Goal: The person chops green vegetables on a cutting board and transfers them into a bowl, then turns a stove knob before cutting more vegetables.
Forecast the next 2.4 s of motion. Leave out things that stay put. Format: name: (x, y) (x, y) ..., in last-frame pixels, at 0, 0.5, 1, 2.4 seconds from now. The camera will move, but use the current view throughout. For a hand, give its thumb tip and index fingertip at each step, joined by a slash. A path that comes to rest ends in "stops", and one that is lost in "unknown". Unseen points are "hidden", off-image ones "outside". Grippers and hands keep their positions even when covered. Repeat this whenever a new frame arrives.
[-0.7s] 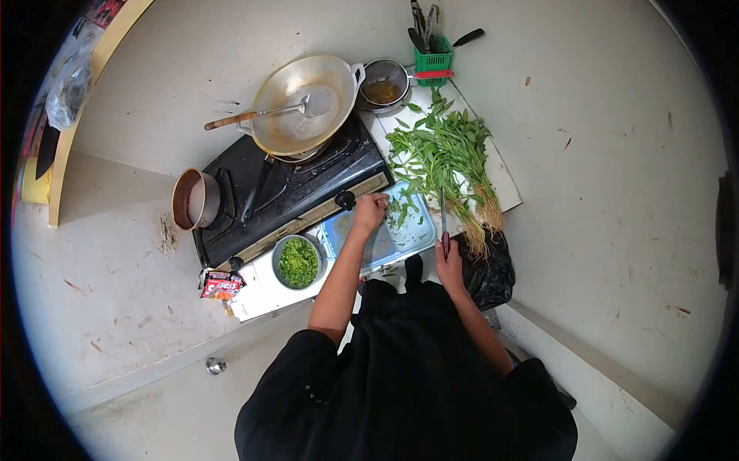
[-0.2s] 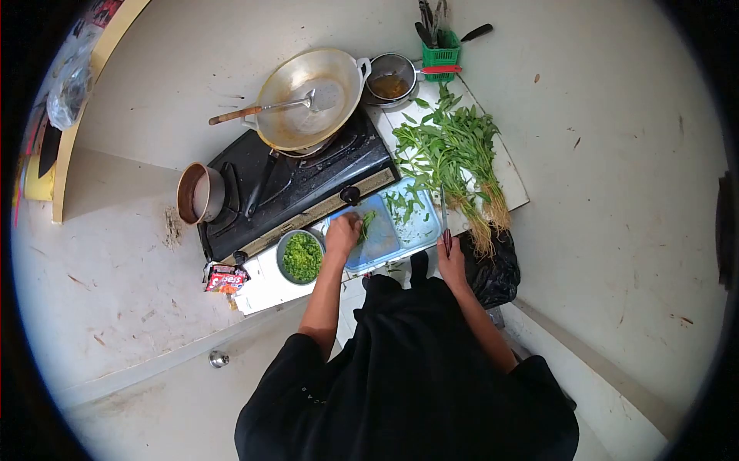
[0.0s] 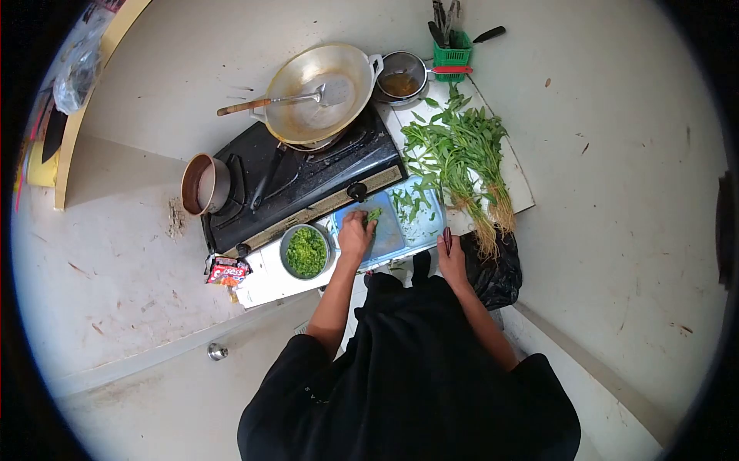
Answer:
left hand: (372, 218)/(366, 214) (355, 204)/(357, 203) (360, 226)/(358, 224) (379, 197)/(379, 196)

